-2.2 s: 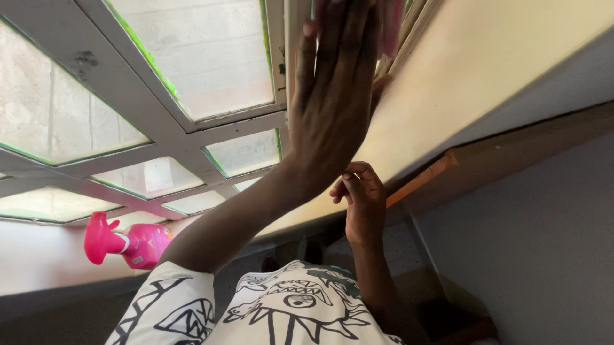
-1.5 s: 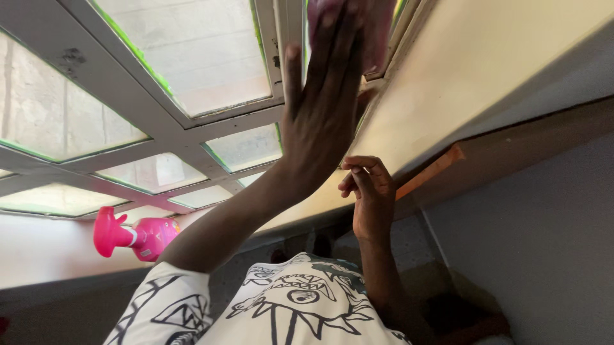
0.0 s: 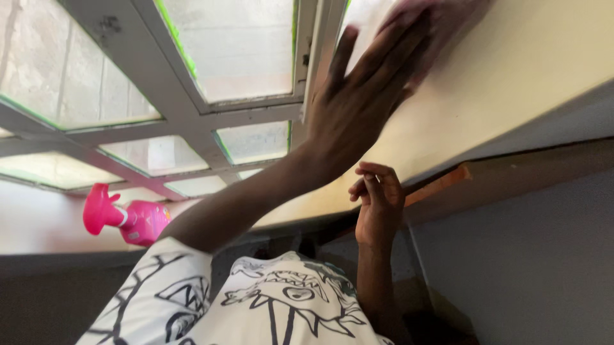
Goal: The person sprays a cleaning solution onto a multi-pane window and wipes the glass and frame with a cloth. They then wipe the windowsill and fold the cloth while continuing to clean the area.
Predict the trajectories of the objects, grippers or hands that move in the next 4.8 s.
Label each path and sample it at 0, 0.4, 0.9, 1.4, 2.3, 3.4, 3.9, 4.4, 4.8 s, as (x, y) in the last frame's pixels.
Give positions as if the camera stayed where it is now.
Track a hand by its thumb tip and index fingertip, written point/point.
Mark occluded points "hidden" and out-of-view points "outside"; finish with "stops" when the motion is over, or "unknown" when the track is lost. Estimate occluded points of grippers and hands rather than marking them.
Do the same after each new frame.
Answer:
pink striped cloth: (443, 24) (423, 53) (413, 51) (397, 64) (409, 55) (413, 56) (368, 136) (340, 187) (323, 217)
left hand: (411, 85)/(427, 37) (401, 71)/(424, 18) (356, 68)/(395, 30) (348, 73)/(390, 37) (352, 78)/(391, 34) (367, 70)/(406, 28) unknown
right hand: (368, 173)/(365, 167) (365, 173)/(361, 167) (361, 172)/(356, 166) (364, 172)/(358, 166) (364, 172)/(359, 166) (365, 171)/(359, 165) (374, 170)/(369, 163) (358, 171)/(349, 157) (329, 219)/(321, 221)

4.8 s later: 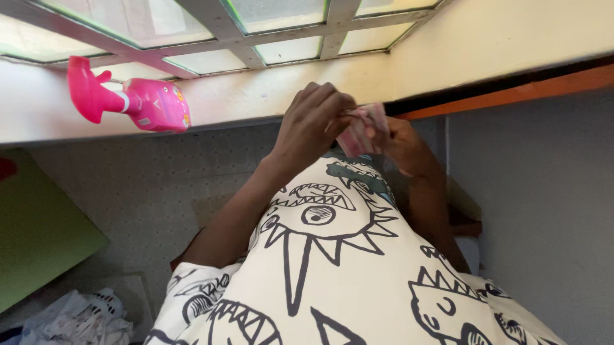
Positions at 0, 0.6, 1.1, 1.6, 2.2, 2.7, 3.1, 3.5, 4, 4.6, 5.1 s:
pink striped cloth: (365, 128) (352, 108) (341, 101) (330, 95) (335, 96) (347, 83) (346, 96) (356, 97) (334, 114) (354, 96) (335, 123)
left hand: (354, 122)/(350, 108) (326, 94)/(326, 89) (319, 88)/(325, 87) (305, 79)/(317, 71) (304, 72)/(309, 64) (311, 83)/(324, 62) (320, 103)/(328, 56) (322, 96)/(331, 64) (301, 90)/(314, 72) (303, 106)/(308, 83) (342, 107)/(339, 87)
right hand: (371, 130)/(357, 129) (369, 101)/(355, 99) (367, 95)/(360, 88) (364, 90)/(360, 88) (380, 90)/(378, 71) (371, 98)/(386, 66) (378, 89)/(384, 83) (399, 82)/(387, 74) (378, 91)/(362, 83) (384, 94)/(383, 89) (357, 104)/(349, 100)

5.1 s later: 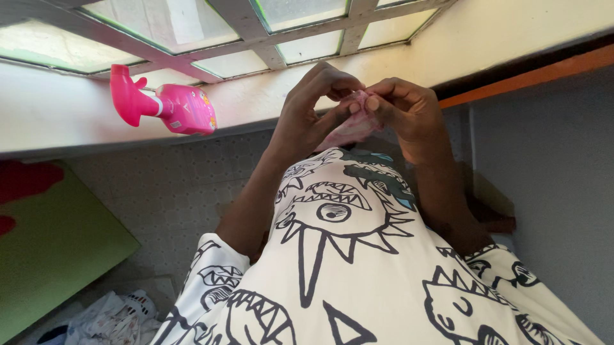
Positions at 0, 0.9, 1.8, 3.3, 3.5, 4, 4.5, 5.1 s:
pink striped cloth: (353, 123) (361, 121) (362, 121) (419, 99) (408, 95) (374, 105) (364, 96) (348, 88)
left hand: (359, 107)/(355, 86) (362, 102)/(354, 95) (355, 117)/(356, 107) (355, 123)/(361, 108) (340, 115)/(333, 87) (303, 90)/(297, 91) (280, 78)/(269, 73) (266, 66)/(263, 67)
right hand: (375, 102)/(367, 98) (373, 98)/(371, 93) (369, 107)/(371, 103) (485, 54)/(494, 51) (492, 50)/(498, 44) (485, 63)/(489, 52) (451, 64)/(449, 63) (434, 52)/(439, 60)

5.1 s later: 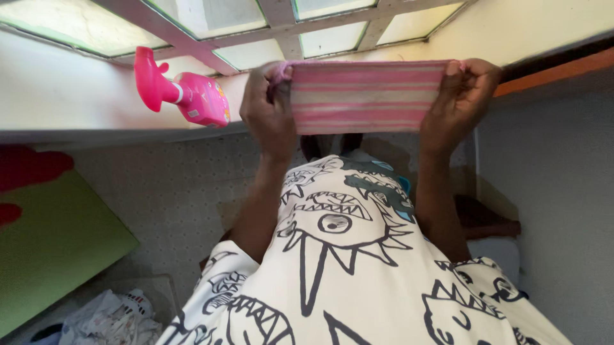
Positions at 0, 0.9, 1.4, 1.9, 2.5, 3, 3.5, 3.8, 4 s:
pink striped cloth: (365, 96) (346, 106) (371, 102) (398, 101) (384, 86) (373, 118) (359, 112) (343, 102) (339, 102)
left hand: (285, 68)/(281, 69) (264, 76)/(281, 81) (321, 79)/(318, 74) (395, 95)/(393, 78) (388, 111)/(388, 81) (371, 106)/(366, 83) (354, 97)/(351, 85) (336, 75)/(331, 66) (334, 74)/(332, 57)
right hand: (453, 66)/(456, 74) (428, 65)/(419, 82) (429, 63)/(423, 77) (404, 78)/(410, 75) (394, 93)/(397, 83) (383, 114)/(379, 104) (362, 123)/(367, 109) (365, 114)/(367, 103) (373, 107)/(372, 98)

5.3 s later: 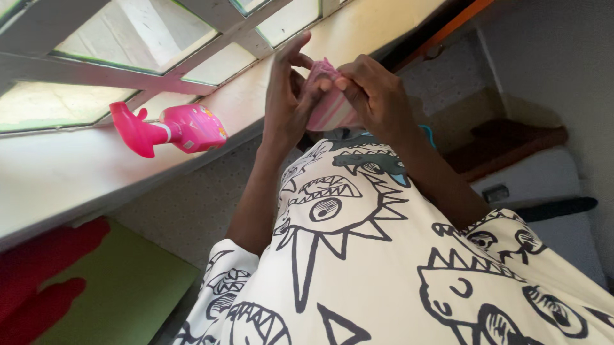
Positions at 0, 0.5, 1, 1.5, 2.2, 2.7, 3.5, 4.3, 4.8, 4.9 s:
pink striped cloth: (330, 100) (371, 68) (388, 29) (382, 7) (334, 43) (388, 7) (381, 14) (356, 28) (376, 11) (378, 5)
left hand: (328, 86)/(311, 49) (349, 64)/(352, 63) (362, 19)/(355, 17) (358, 49)/(352, 30) (304, 85)/(307, 84) (309, 87)/(310, 86) (312, 87)/(311, 86) (368, 56)/(357, 27) (383, 47)/(380, 13) (380, 44)/(381, 8)
right hand: (337, 81)/(342, 76) (401, 38)/(395, 45) (412, 14)/(410, 13) (366, 30)/(379, 1) (306, 62)/(323, 26) (365, 18)/outside (349, 29)/outside (370, 58)/(368, 33) (383, 38)/(391, 8) (384, 37)/(391, 6)

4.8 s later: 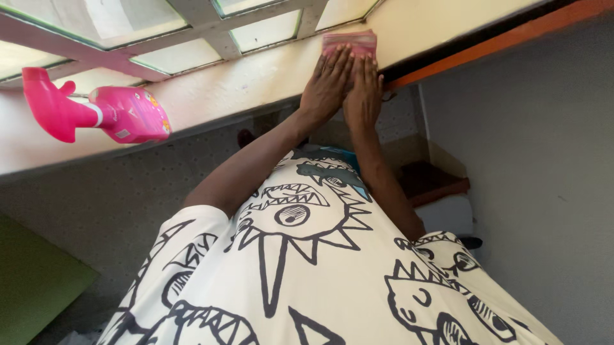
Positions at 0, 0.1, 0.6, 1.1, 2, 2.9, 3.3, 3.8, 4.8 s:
pink striped cloth: (349, 50) (353, 45) (354, 38) (357, 57) (345, 46) (326, 35) (354, 34) (340, 32) (350, 28)
left hand: (348, 83)/(352, 53) (346, 79)/(354, 49) (347, 80)/(356, 47) (352, 89)/(359, 53) (348, 79)/(345, 48) (327, 71)/(327, 42) (346, 69)/(352, 41) (338, 70)/(344, 41) (344, 66)/(352, 37)
right hand: (350, 75)/(362, 52) (352, 74)/(363, 51) (353, 73)/(367, 49) (364, 91)/(373, 61) (353, 75)/(358, 52) (337, 47)/(339, 33) (357, 47)/(363, 33) (349, 47)/(355, 32) (358, 41)/(365, 32)

